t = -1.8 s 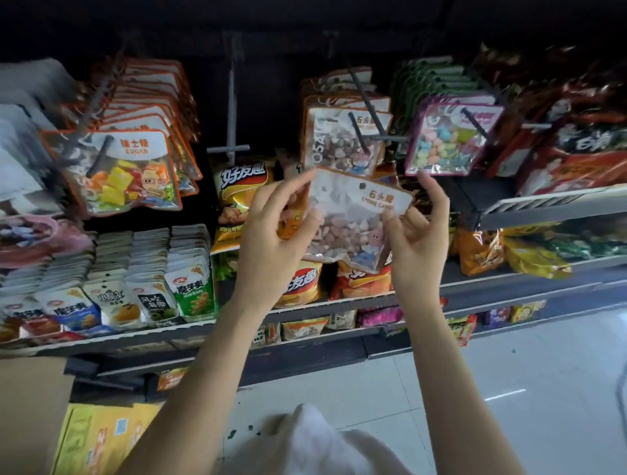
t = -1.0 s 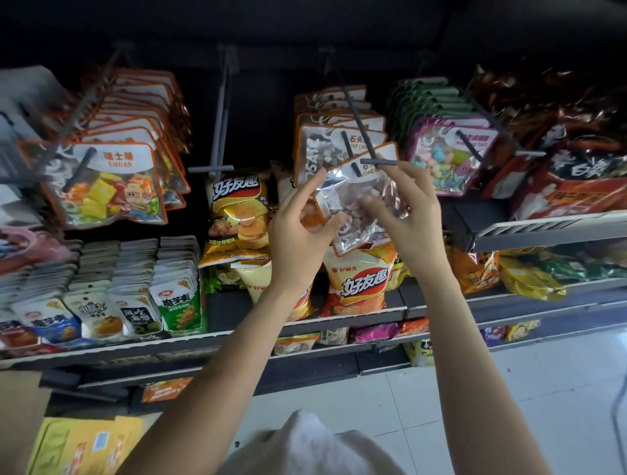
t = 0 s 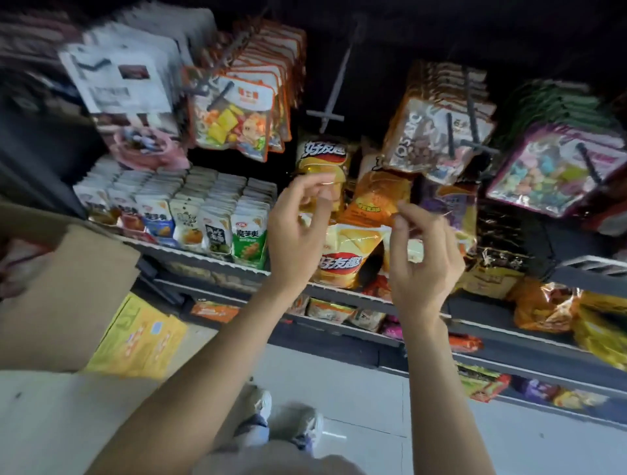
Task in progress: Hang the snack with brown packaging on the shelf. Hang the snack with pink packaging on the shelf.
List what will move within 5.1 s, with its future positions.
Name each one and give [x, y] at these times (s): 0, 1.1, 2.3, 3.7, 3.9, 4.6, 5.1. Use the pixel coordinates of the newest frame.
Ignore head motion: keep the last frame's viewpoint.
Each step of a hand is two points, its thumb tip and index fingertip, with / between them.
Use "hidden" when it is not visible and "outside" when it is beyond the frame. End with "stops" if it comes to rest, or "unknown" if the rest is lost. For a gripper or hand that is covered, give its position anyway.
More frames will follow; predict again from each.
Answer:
pink marshmallow candy packet: hidden hidden hidden outside [99, 351] [340, 254] [479, 260]
pink marshmallow candy packet: hidden hidden hidden [29, 289] [147, 306] [309, 243] [408, 250]
pink marshmallow candy packet: hidden hidden hidden [52, 257] [143, 251] [335, 188] [435, 201]
left hand: [328, 189]/[332, 177] outside outside [19, 281]/[30, 276] [121, 277]/[127, 271] [306, 212]/[315, 206] [410, 224]/[415, 212]
right hand: [409, 213]/[402, 207] outside outside [82, 315]/[112, 308] [210, 319]/[228, 314] [408, 302]/[389, 284] [502, 276]/[511, 269]

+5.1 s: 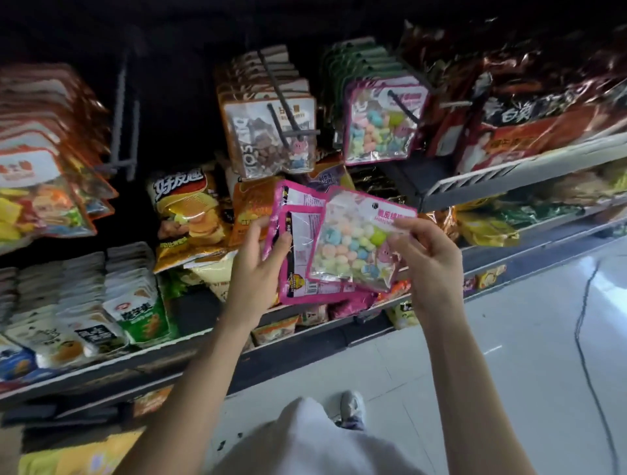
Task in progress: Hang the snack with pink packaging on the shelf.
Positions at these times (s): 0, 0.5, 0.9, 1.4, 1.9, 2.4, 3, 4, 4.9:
pink marshmallow candy packet: [358, 240] [429, 153] [420, 144] [482, 111] [482, 111] [482, 111] [482, 111] hidden hidden
pink marshmallow candy packet: [299, 255] [354, 224] [338, 221] [368, 202] [382, 175] [406, 148] [391, 131] [398, 112] hidden
pink marshmallow candy packet: [299, 196] [344, 179] [324, 182] [384, 174] [429, 222] [471, 187] [449, 168] [443, 153] [411, 119]
left hand: [288, 229]/[286, 215] [315, 217]/[316, 207] [301, 220]/[294, 210] [348, 216]/[340, 197] [383, 228]/[378, 201] [398, 159]/[407, 155] [375, 131]/[379, 137] [392, 154]/[392, 136] [379, 140]/[366, 111]
right hand: [389, 234]/[392, 225] [429, 140]/[436, 121] [421, 133]/[422, 113] [423, 182]/[384, 189] [423, 211]/[416, 190] [468, 182]/[472, 157] [447, 161]/[450, 149] [440, 133]/[450, 98] [418, 137]/[421, 106]

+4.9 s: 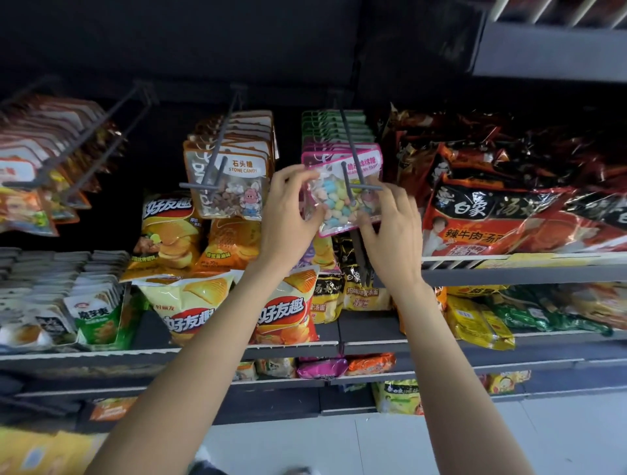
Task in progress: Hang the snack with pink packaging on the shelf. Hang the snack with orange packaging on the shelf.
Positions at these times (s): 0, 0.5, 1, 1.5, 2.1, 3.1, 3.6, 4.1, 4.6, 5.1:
left hand: [325, 206]/[316, 177] [98, 315]/[118, 305] outside outside outside outside outside outside outside outside
right hand: [366, 210]/[374, 182] [197, 319]/[190, 307] outside outside outside outside outside outside outside outside

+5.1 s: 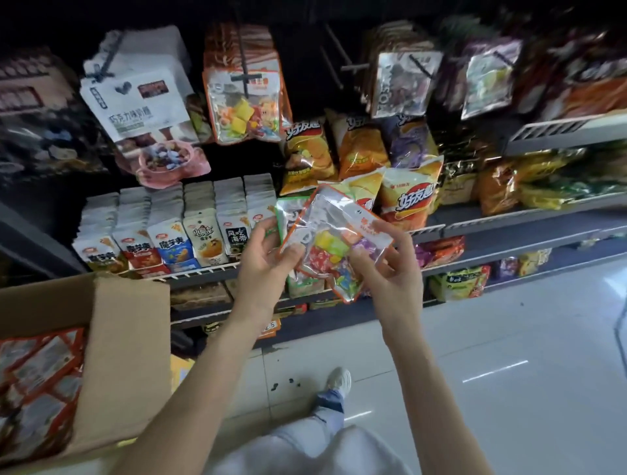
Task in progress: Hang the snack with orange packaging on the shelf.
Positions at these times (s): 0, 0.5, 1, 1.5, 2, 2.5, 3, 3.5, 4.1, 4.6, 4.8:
orange-edged Swiss candy packet: [336, 242] [379, 141] [349, 135] [262, 131] [248, 104] [250, 110] stops
green-edged gumball packet: [294, 230] [344, 173] [341, 173] [262, 174] [231, 172] [238, 165] [321, 164] [526, 104] [537, 91] [506, 80] [497, 74]
left hand: [302, 246]/[289, 218] [347, 164]/[336, 145] [322, 163]/[316, 153] [245, 160]/[238, 158] [221, 170]/[218, 165] [223, 168]/[222, 165] [302, 165]/[299, 158] [502, 133]/[495, 80] [519, 116]/[498, 71] [479, 104]/[474, 56] [464, 99]/[468, 52]
right hand: [355, 249]/[370, 227] [390, 145]/[408, 112] [359, 132]/[365, 101] [275, 124]/[268, 98] [265, 103]/[261, 84] [272, 117]/[268, 95] [339, 181]/[360, 152] [538, 114]/[542, 91] [544, 96]/[543, 75] [492, 103]/[512, 65] [484, 103]/[500, 69]

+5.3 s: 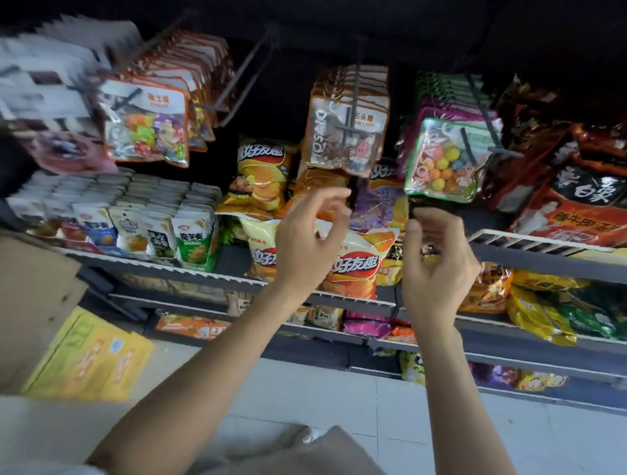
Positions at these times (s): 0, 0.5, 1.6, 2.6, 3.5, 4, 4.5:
left hand: [345, 209]/[347, 191] outside outside outside outside outside outside
right hand: [421, 219]/[418, 213] [103, 335]/[102, 319] outside outside/[12, 290] outside outside [57, 258]/[83, 225]

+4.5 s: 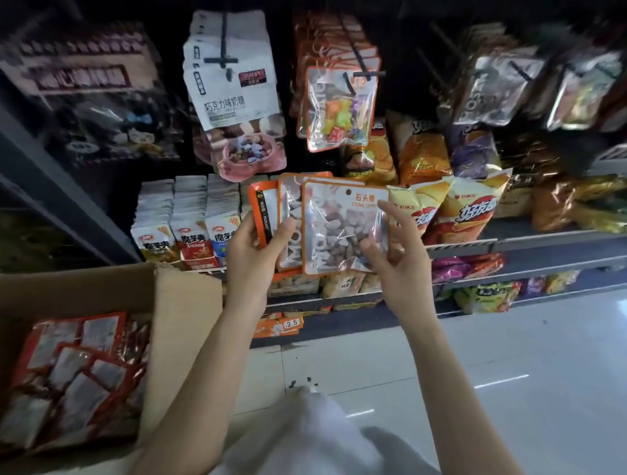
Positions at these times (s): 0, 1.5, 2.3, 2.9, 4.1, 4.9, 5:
brown-edged stone candy packet: [343, 227] [573, 108] outside outside hidden hidden hidden
brown-edged stone candy packet: [294, 217] [460, 167] [526, 142] [516, 116] [513, 96] stops
orange-edged vitamin gummy packet: [266, 215] [426, 165] [466, 163] [478, 144] [432, 148] [428, 123] [422, 112]
left hand: [293, 219]/[288, 209] [450, 164]/[430, 151] [494, 152]/[475, 138] [491, 135]/[480, 125] [426, 164]/[391, 139] [414, 130]/[402, 82] [416, 130]/[401, 77]
right hand: [364, 238]/[380, 202] [533, 118]/[554, 88] [535, 139]/[558, 102] [531, 112]/[544, 88] [451, 149]/[454, 118] [450, 123]/[455, 90] [444, 112]/[444, 85]

